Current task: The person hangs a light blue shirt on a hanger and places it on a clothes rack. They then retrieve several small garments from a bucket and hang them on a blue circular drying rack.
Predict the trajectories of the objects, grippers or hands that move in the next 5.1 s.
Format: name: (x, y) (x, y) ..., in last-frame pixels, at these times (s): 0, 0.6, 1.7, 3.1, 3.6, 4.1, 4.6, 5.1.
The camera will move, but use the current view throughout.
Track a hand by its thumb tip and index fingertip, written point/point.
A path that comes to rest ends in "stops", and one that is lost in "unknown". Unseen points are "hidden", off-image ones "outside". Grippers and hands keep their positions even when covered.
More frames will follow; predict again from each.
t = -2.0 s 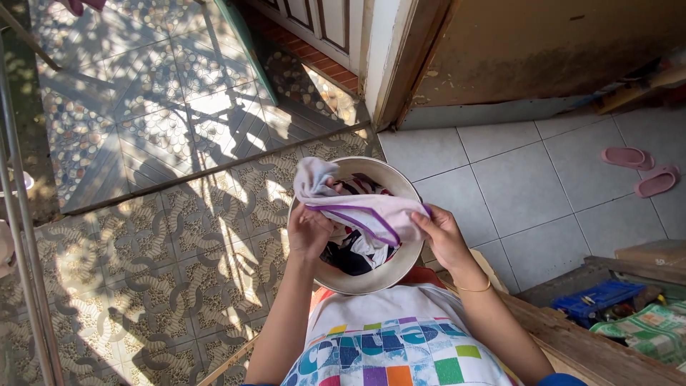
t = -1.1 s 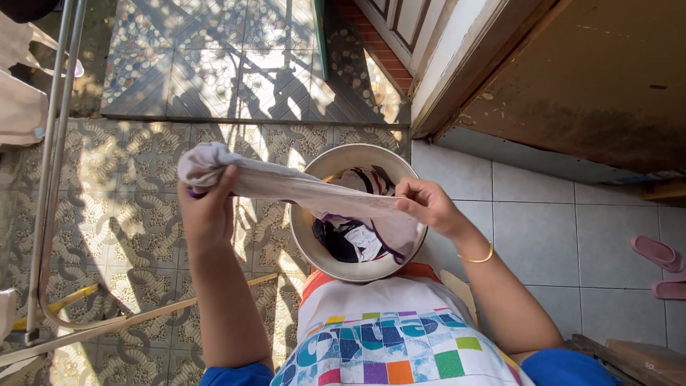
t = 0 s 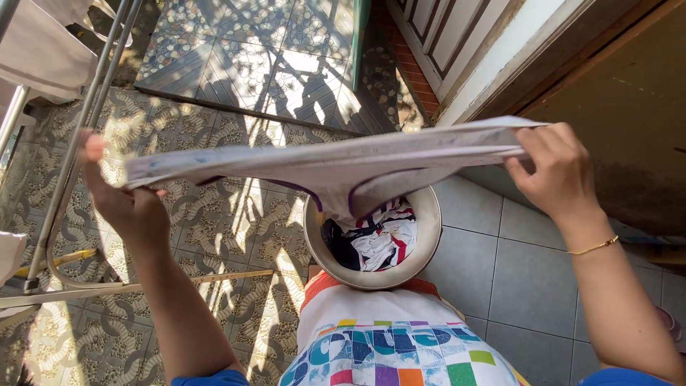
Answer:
pale lilac underwear with purple trim: (334, 172) (381, 248) (334, 212) (297, 85) (308, 46) outside (307, 18) (317, 18)
left hand: (136, 186)/(97, 138) (212, 259)/(222, 256) (316, 177)/(325, 168) (150, 4)/outside outside outside outside outside
right hand: (514, 155)/(517, 140) (515, 226)/(530, 240) (336, 213)/(354, 219) outside outside outside outside outside

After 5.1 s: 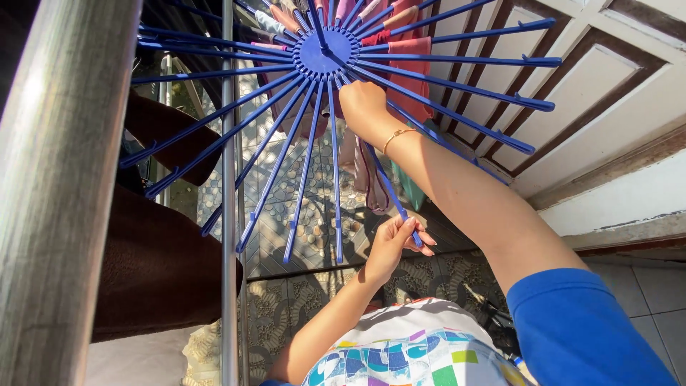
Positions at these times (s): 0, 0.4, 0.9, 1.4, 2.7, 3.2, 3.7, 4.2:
pale lilac underwear with purple trim: (371, 172) (322, 104) (314, 137) (314, 137) hidden hidden hidden hidden
left hand: (413, 216)/(421, 228) (422, 212)/(444, 203) (571, 340)/(579, 351) outside outside outside outside outside
right hand: (352, 110)/(354, 106) (348, 131)/(351, 115) (572, 307)/(581, 285) outside outside outside outside outside

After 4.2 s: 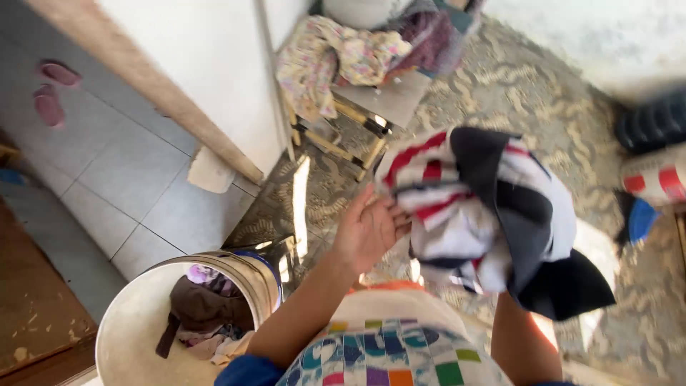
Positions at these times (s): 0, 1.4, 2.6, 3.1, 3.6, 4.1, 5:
white polo shirt with red and navy stripes: (482, 214) (624, 123) outside outside outside outside outside
left hand: (366, 181)/(402, 196) (634, 74)/(658, 88) outside outside outside outside outside
right hand: (460, 219)/(463, 198) (636, 187)/(645, 183) outside outside outside outside outside

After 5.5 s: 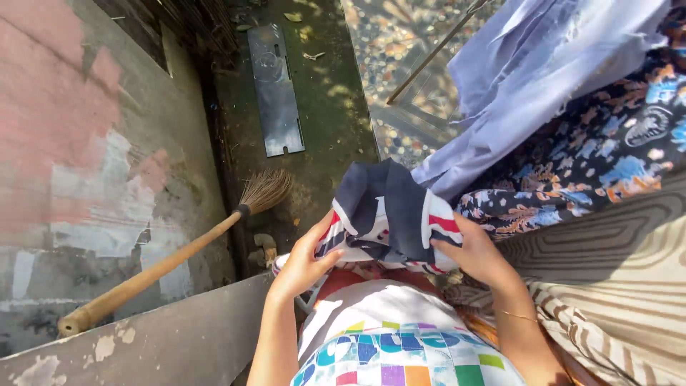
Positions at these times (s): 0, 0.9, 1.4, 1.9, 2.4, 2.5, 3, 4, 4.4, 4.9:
white polo shirt with red and navy stripes: (386, 225) outside outside outside outside outside outside outside outside outside
metal wire hanger: hidden outside outside outside outside outside outside outside outside (483, 15)
left hand: (345, 253)/(336, 211) outside outside outside outside outside outside outside outside outside
right hand: (433, 242)/(432, 213) (385, 53)/(388, 54) outside/(401, 1) (332, 20)/(334, 26) outside outside outside outside outside outside/(437, 14)

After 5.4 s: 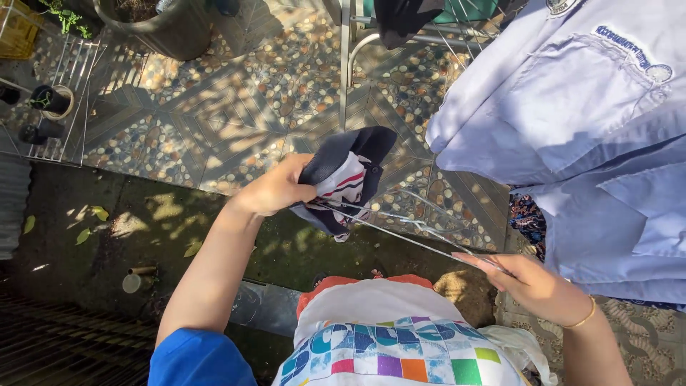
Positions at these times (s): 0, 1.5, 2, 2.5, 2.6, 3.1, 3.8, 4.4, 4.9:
white polo shirt with red and navy stripes: (343, 182) (373, 217) (360, 143) (396, 155) (402, 172) (376, 210) (351, 207) (366, 208) (408, 206)
metal wire hanger: (413, 225) (471, 249) (474, 254) (515, 213) (508, 202) (524, 231) (427, 178) (477, 159) (656, 208)
left hand: (316, 193)/(337, 182) (344, 163)/(348, 178) outside (466, 102)/outside (448, 150)/(409, 98) (403, 164)/(399, 176) (333, 162)/(347, 164) (357, 146)/(356, 156) (423, 125)/(432, 135)
right hand: (487, 268)/(459, 263) (464, 281)/(432, 283) (443, 273)/(411, 280) (474, 241)/(431, 256) (467, 245)/(425, 264) (551, 222)/(508, 224) (476, 226)/(470, 210) (468, 252)/(457, 224) (638, 174)/(569, 148)

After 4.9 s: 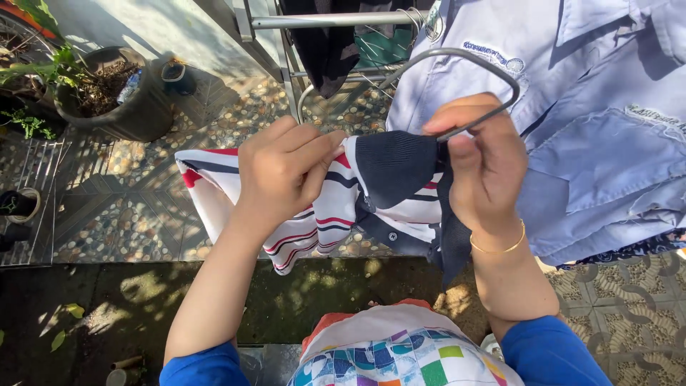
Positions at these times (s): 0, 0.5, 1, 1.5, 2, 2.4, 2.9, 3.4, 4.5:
white polo shirt with red and navy stripes: (332, 198) (437, 95) (425, 58) (398, 76) (380, 81) (396, 113) (391, 111) (376, 83) (371, 98)
metal wire hanger: (439, 139) (483, 15) outside outside outside stops
left hand: (331, 136)/(341, 143) outside outside outside outside (268, 62)/(252, 76) (292, 138)/(278, 138) (333, 68)/(301, 31) (358, 92)/(350, 79)
right hand: (461, 130)/(431, 127) outside (598, 54)/(599, 46) outside (530, 67)/(551, 58) (568, 162)/(578, 163) (484, 164)/(489, 159) (413, 108)/(428, 100) (384, 104)/(407, 112)

